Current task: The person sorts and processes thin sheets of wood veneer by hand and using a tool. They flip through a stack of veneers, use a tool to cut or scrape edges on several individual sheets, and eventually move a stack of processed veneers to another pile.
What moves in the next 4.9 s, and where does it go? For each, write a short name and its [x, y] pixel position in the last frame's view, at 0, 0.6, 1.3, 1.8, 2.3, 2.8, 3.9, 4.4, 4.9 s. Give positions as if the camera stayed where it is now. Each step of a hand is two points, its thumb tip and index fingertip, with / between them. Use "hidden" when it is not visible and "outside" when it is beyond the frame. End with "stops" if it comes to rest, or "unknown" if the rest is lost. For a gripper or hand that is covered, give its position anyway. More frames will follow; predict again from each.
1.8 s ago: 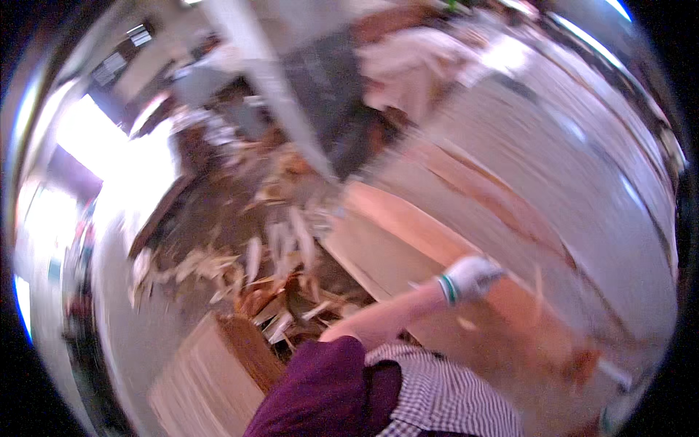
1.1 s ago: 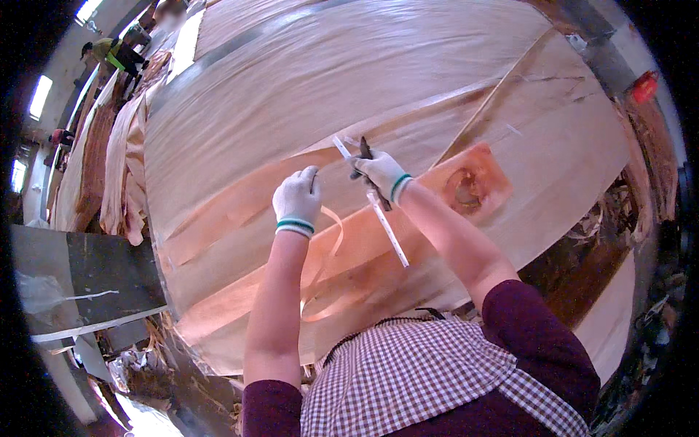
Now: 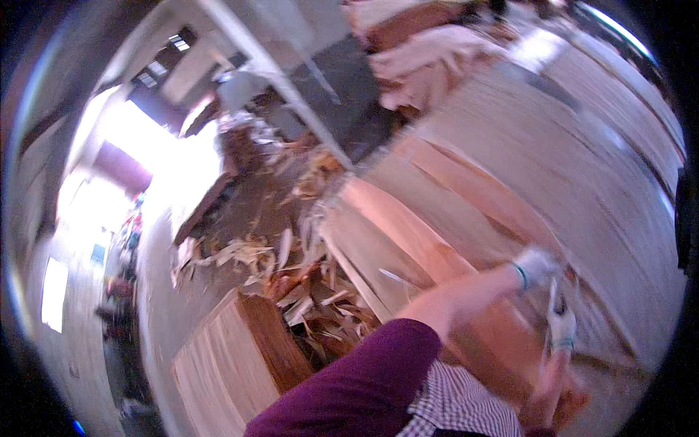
dark utility knife: [559, 300] [554, 309] [507, 272] [455, 229] [506, 221] [533, 252] [523, 432] hidden hidden
white tape strip: [549, 317] [538, 319] [495, 303] [438, 235] [502, 207] hidden [534, 418] hidden hidden
left hand: [552, 283]/[559, 273] [542, 282]/[556, 268] [472, 237]/[482, 233] [447, 211]/[461, 195] [497, 200]/[510, 184] [513, 240]/[522, 231] [504, 269]/[513, 253] outside unknown
right hand: [559, 309]/[564, 303] [547, 307]/[546, 310] [499, 264]/[497, 272] [454, 207]/[450, 219] [507, 199]/[503, 206] [527, 246]/[526, 251] [526, 427]/[526, 426] unknown

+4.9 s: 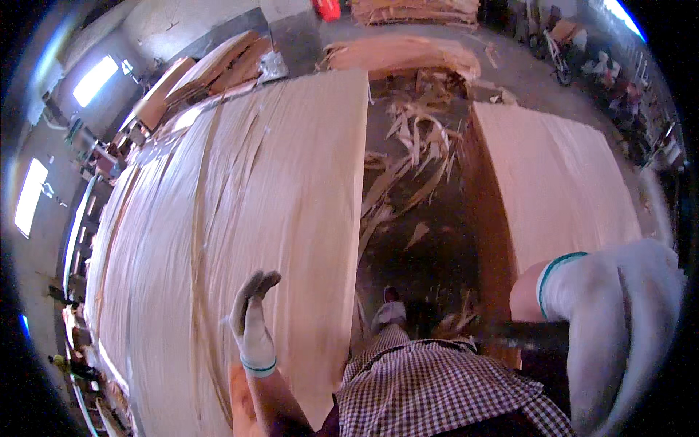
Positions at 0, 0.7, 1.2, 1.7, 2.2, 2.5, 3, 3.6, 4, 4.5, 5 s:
dark utility knife: [519, 333] [351, 23] [302, 119] [280, 159] [259, 143] [250, 143] [293, 132] [357, 120] [399, 98] [392, 80] hidden
white tape strip: [655, 202] [315, 125] [280, 127] [263, 164] [257, 149] [248, 151] hidden hidden hidden hidden hidden
left hand: [254, 299]/[259, 276] [241, 201]/[240, 196] [299, 174]/[285, 171] [268, 167]/[249, 160] [269, 163]/[260, 158] [272, 161]/[262, 157] [269, 170]/[259, 167] [285, 144]/[275, 142] [327, 112]/[312, 115] [329, 114]/[314, 117] [332, 80]/[326, 78]

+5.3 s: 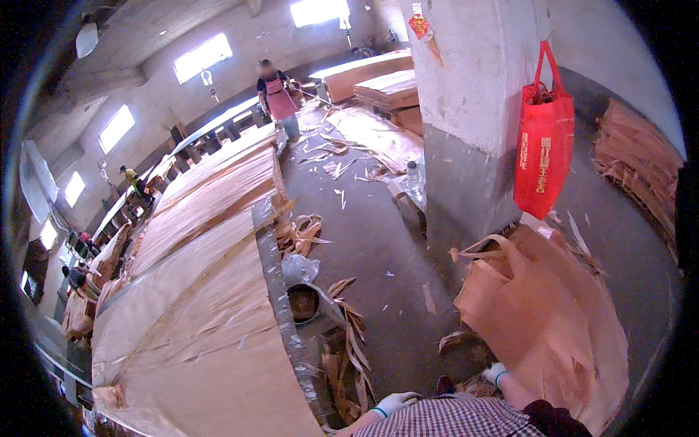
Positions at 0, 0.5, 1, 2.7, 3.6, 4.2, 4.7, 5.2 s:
long bamboo pole: [186, 297] [186, 297] [186, 297] [207, 213] [200, 189] [186, 236] [194, 275] [208, 233]
orange veneer piece with a knot: [109, 398] [109, 398] [109, 398] [137, 201] [147, 172] [129, 217] [114, 283] [135, 231]
dark utility knife: hidden hidden hidden [284, 187] [266, 177] [243, 219] [262, 237] [273, 188]
left hand: [408, 402]/[411, 397] [399, 359]/[395, 359] [348, 289]/[347, 291] [244, 222]/[235, 226] [239, 223]/[235, 225] [242, 247]/[238, 248] [256, 284]/[252, 284] [261, 244]/[261, 245]
right hand: [475, 380]/[480, 378] [474, 363]/[478, 358] [436, 281]/[439, 281] [285, 190]/[284, 189] [266, 179]/[266, 178] [246, 217]/[244, 218] [265, 236]/[262, 239] [273, 191]/[271, 195]

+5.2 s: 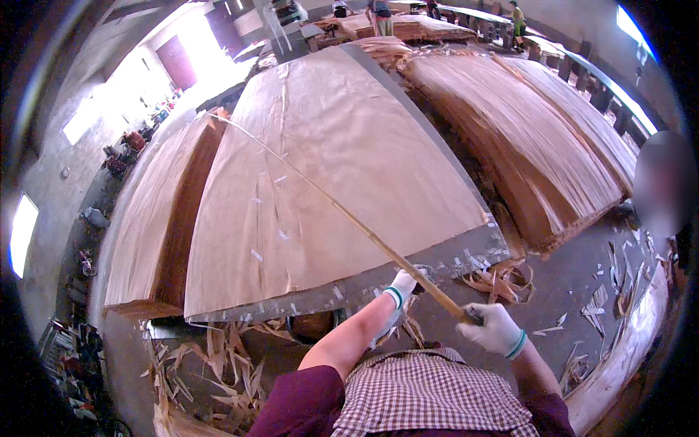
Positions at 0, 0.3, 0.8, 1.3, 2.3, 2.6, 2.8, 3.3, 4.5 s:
large pale veneer sheet: [322, 164] [322, 164] [322, 164] [322, 164] [316, 167] [288, 178] [262, 189] [190, 238] [162, 233]
long bamboo pole: [339, 208] [389, 195] [458, 187] [491, 182] [339, 276] [261, 300] [219, 317] [129, 343] [102, 295]
dark utility knife: [473, 317] [507, 296] [549, 318] [537, 306] [347, 288] [257, 306] [220, 324] [202, 350] [154, 292]
left hand: [424, 270]/[427, 267] [456, 274]/[459, 273] [483, 249]/[483, 243] [482, 228]/[472, 209] [322, 249]/[319, 238] [264, 265]/[270, 263] [216, 285]/[218, 281] [127, 324]/[127, 318] [104, 297]/[103, 294]
right hand: [458, 322]/[458, 313] [496, 310]/[495, 304] [539, 324]/[543, 322] [527, 309]/[529, 309] [337, 295]/[340, 294] [247, 313]/[250, 308] [213, 332]/[216, 326] [196, 352]/[207, 354] [154, 281]/[155, 284]

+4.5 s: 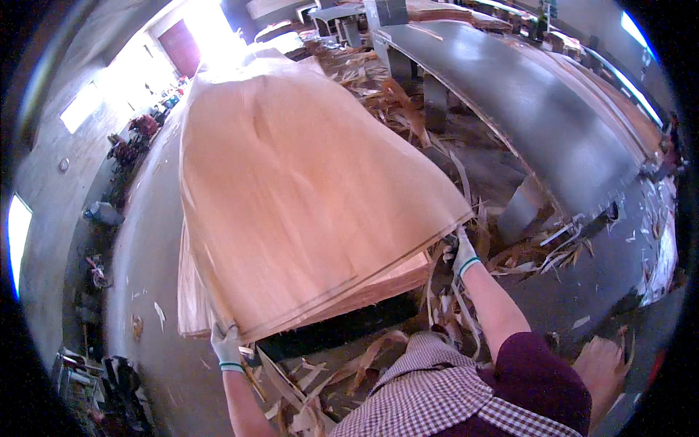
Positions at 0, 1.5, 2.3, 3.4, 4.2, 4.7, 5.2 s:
large pale veneer sheet: [300, 186] [289, 195] [289, 193] [283, 192] [288, 187] [287, 194] [294, 213]
long bamboo pole: [224, 322] [223, 309] [221, 290] [223, 302] [226, 281] [220, 286] [216, 351]
dark utility knife: [450, 249] [434, 282] [427, 264] [424, 270] [428, 265] [425, 266] hidden
left hand: [235, 326]/[228, 318] [229, 314]/[229, 313] [225, 292]/[224, 289] [227, 303]/[227, 303] [227, 286]/[228, 287] [223, 291]/[224, 293] [215, 315]/[216, 316]
right hand: [461, 225]/[453, 233] [425, 272]/[431, 271] [422, 257]/[427, 259] [415, 260]/[426, 264] [420, 258]/[425, 259] [417, 256]/[422, 260] [413, 251]/[419, 258]

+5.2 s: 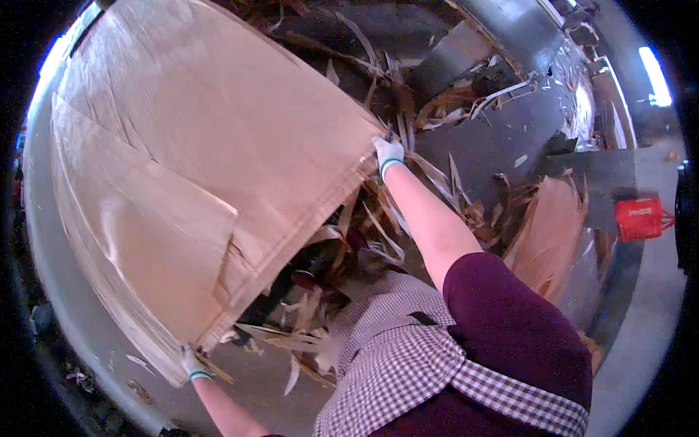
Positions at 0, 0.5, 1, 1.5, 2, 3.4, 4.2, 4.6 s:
large pale veneer sheet: [191, 153] [218, 195] [202, 181] [161, 189] outside stops
long bamboo pole: [216, 371] [224, 362] [232, 352] [232, 352] [137, 271] [518, 46] [576, 41] [573, 32]
left hand: [184, 341]/[184, 339] [196, 343]/[190, 342] [272, 229]/[261, 222] [148, 376]/[149, 372] [229, 347]/[225, 350] [517, 87]/[518, 90] [563, 46]/[565, 50] [565, 41]/[567, 44]
right hand: [373, 136]/[379, 141] [392, 139]/[394, 146] [373, 237]/[377, 234] [333, 272]/[340, 262] [309, 332]/[315, 315] [556, 185]/[554, 179] [595, 112]/[593, 115] [591, 96]/[589, 96]

